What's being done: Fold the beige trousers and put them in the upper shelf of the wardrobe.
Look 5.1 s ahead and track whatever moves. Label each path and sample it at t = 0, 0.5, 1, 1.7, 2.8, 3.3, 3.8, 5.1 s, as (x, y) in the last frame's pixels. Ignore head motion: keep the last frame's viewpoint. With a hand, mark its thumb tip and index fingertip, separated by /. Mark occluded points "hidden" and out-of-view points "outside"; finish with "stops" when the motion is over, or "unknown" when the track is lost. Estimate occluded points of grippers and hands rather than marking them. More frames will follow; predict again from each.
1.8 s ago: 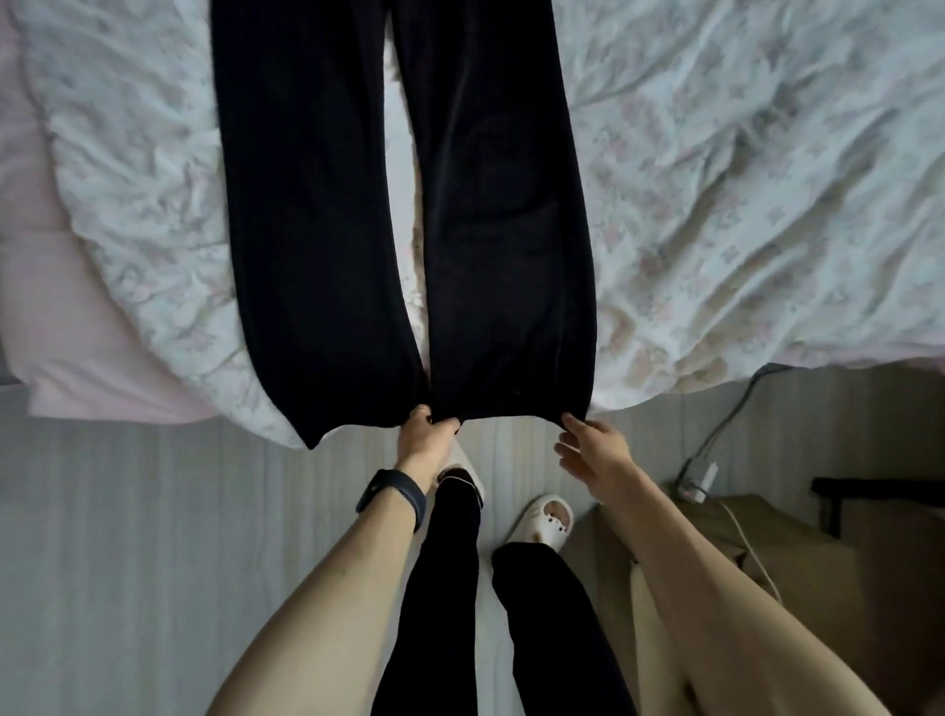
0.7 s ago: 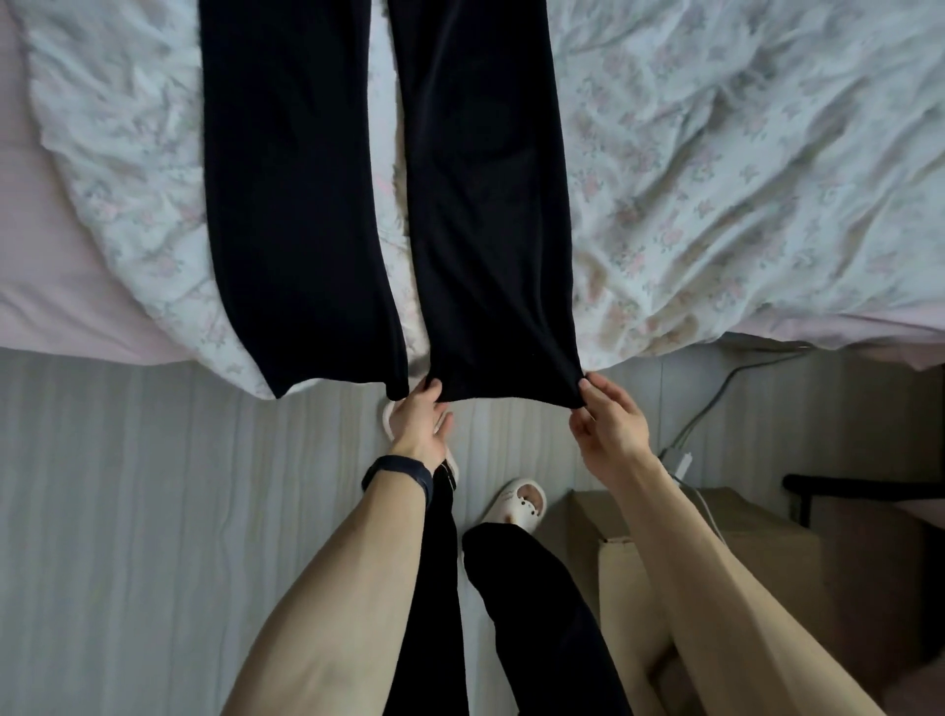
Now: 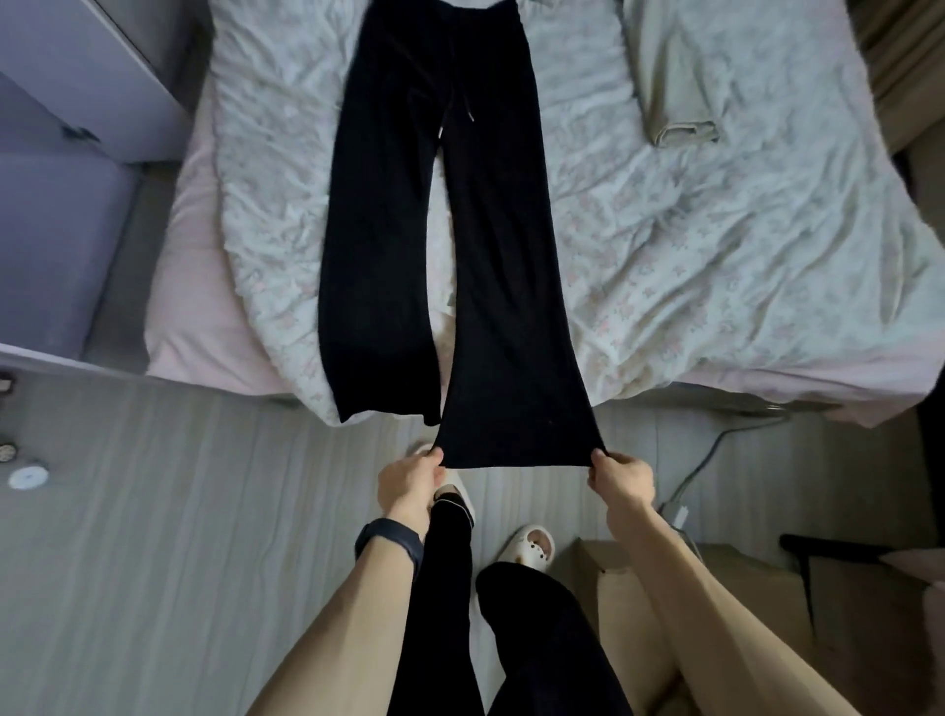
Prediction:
black trousers: (458, 207) (461, 199) (463, 200) (402, 203) (377, 216) (393, 171) (455, 161) (371, 165)
left hand: (440, 451)/(438, 454) (454, 458)/(449, 458) (381, 438)/(370, 440) (349, 410)/(349, 409) (272, 459)/(263, 444) (410, 353)/(405, 323) (573, 323)/(535, 323) (302, 387)/(305, 392)
right hand: (598, 451)/(590, 454) (605, 453)/(600, 458) (455, 447)/(470, 449) (432, 430)/(429, 420) (398, 459)/(422, 452) (481, 327)/(502, 319) (543, 225)/(553, 234) (334, 220)/(342, 233)

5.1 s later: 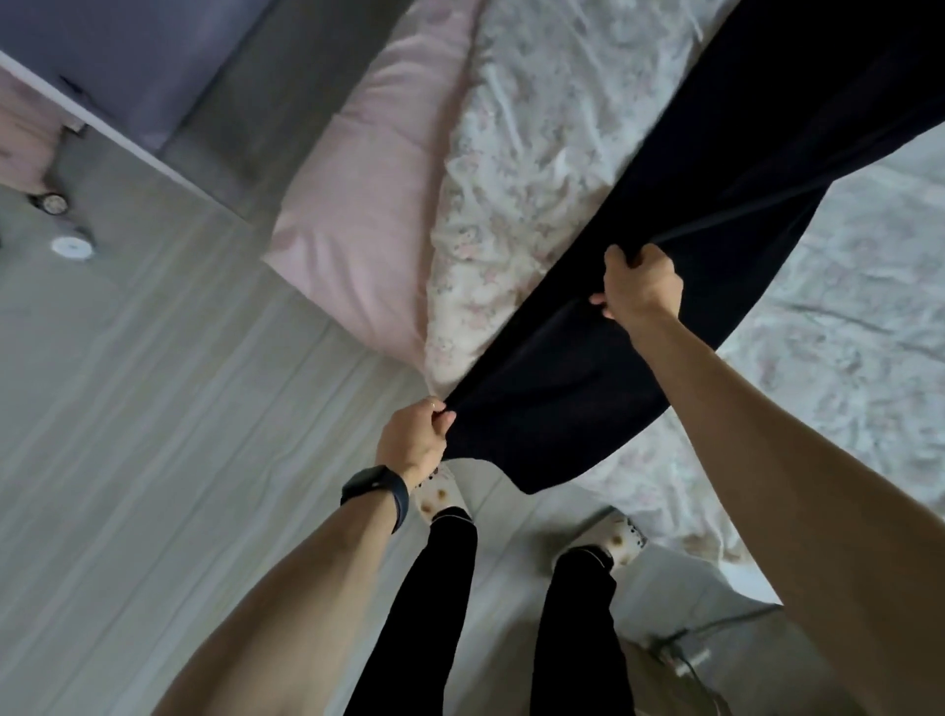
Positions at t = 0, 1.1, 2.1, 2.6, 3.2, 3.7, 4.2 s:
black trousers: (723, 207) (677, 209) (745, 177) (718, 175) (770, 97) (759, 94) (767, 88)
left hand: (445, 410)/(441, 410) (432, 404)/(438, 402) (645, 178)/(633, 185) (606, 178)/(601, 176) (733, 28)/(719, 33) outside outside
right hand: (617, 247)/(614, 268) (498, 355)/(505, 347) (853, 25)/(852, 49) (745, 57)/(750, 75) outside outside outside

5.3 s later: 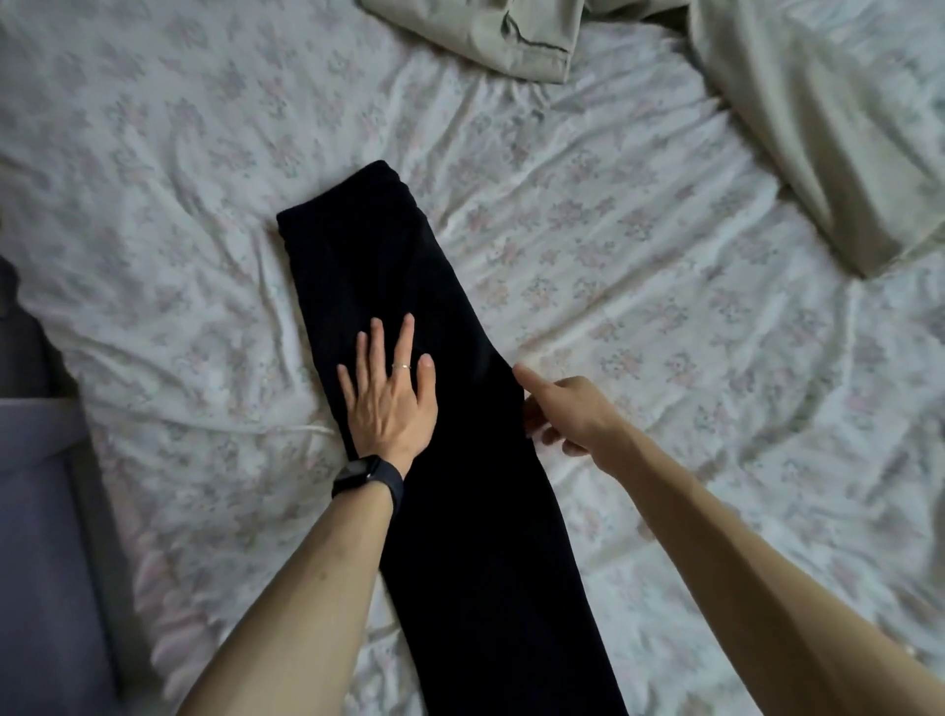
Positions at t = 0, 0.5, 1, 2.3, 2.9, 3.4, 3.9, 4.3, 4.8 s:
black trousers: (458, 450) (465, 448) (469, 491) (492, 624) outside outside outside outside outside
left hand: (423, 360)/(403, 319) (400, 348)/(379, 312) (383, 509)/(355, 465) outside outside outside outside outside outside
right hand: (519, 361)/(519, 417) (541, 358)/(530, 371) (539, 465)/(548, 410) outside outside outside outside outside outside

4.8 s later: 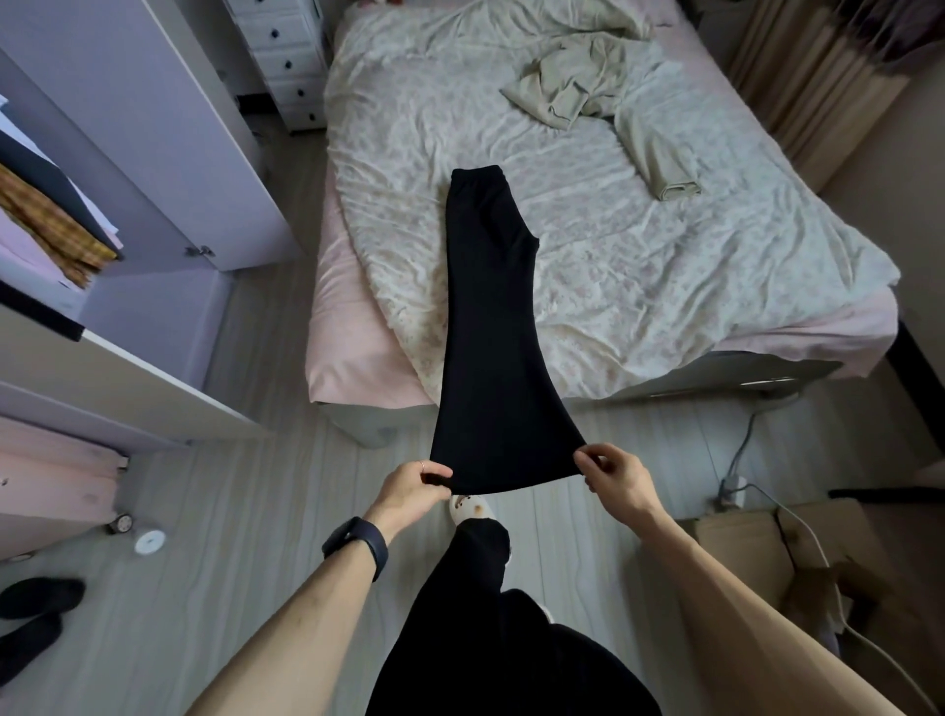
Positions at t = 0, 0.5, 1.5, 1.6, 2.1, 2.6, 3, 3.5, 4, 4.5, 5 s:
black trousers: (493, 332) (495, 331) (476, 221) (478, 218) (486, 226) (488, 244) (488, 244) (488, 244) (487, 243) (487, 256) (508, 294)
left hand: (447, 493)/(453, 477) (428, 478)/(428, 463) (430, 184)/(430, 192) (433, 170)/(433, 174) (440, 160)/(441, 159) (452, 181)/(447, 168) (459, 213)/(457, 195) (448, 272)/(440, 273) (460, 302)/(455, 318) (457, 318)/(445, 322) (454, 360)/(470, 357)
right hand: (577, 455)/(576, 457) (582, 468)/(581, 456) (543, 168)/(543, 172) (542, 156)/(540, 161) (525, 148)/(525, 154) (519, 174)/(530, 173) (524, 222)/(536, 208) (520, 281)/(540, 268) (519, 300)/(528, 310) (528, 315)/(541, 316) (558, 343)/(555, 334)

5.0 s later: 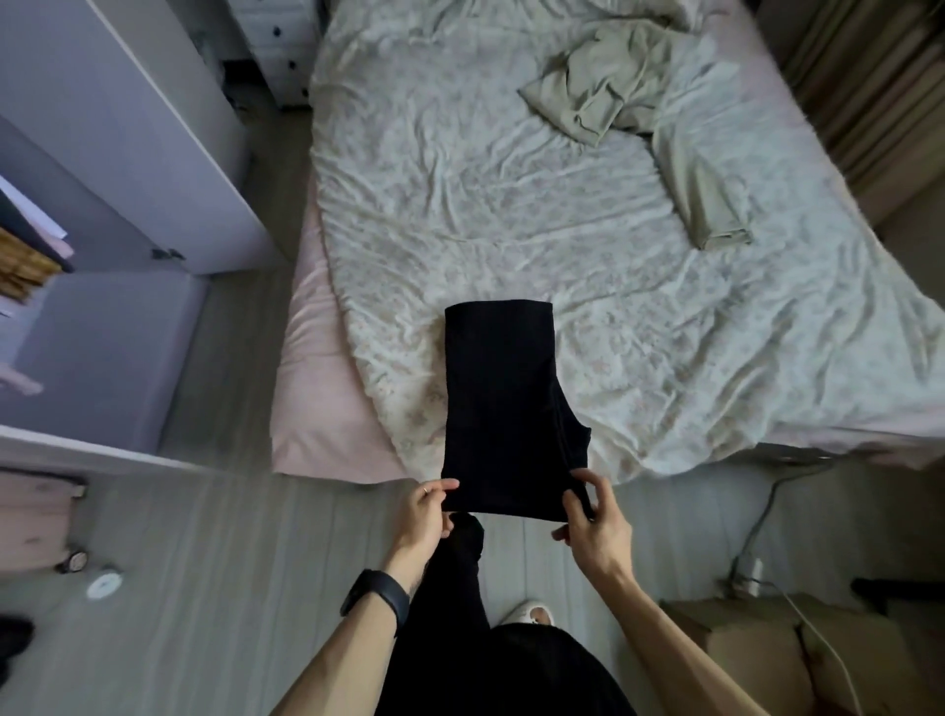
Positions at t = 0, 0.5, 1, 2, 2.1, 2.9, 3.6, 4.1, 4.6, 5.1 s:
black trousers: (508, 410) (511, 417) (510, 360) (504, 344) (504, 344) (509, 358) (527, 328) (515, 319) (504, 300) (486, 149)
left hand: (433, 499)/(455, 491) (468, 495)/(453, 481) (462, 311)/(450, 328) (505, 348)/(502, 318) (498, 349)/(496, 318) (509, 324)/(503, 320) (494, 315)/(490, 319) (484, 317)/(481, 316) (468, 300)/(449, 291) (421, 179)/(405, 167)
right hand: (570, 495)/(567, 483) (574, 504)/(571, 487) (557, 322)/(560, 332) (526, 318)/(539, 297) (509, 335)/(516, 308) (544, 395)/(585, 416) (577, 340)/(588, 341) (552, 334)/(569, 324) (558, 319)/(563, 293) (562, 191)/(560, 130)

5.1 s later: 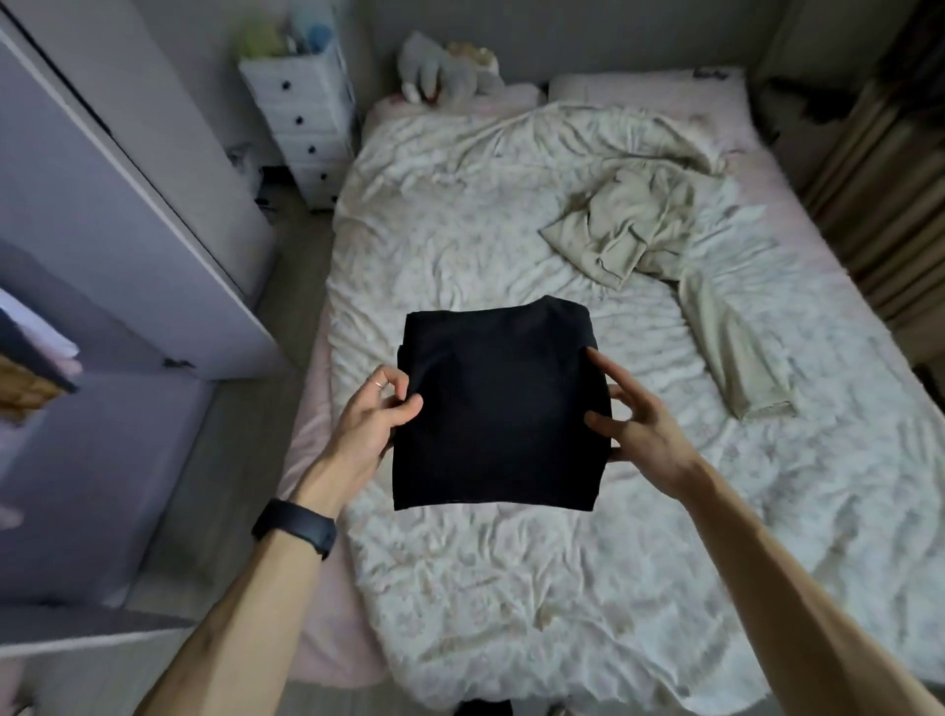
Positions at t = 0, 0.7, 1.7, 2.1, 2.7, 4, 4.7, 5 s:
black trousers: (502, 406) (41, 439) hidden outside outside outside outside outside
left hand: (423, 408)/(405, 396) outside unknown
right hand: (589, 419)/(588, 354) (409, 315)/(312, 91) unknown

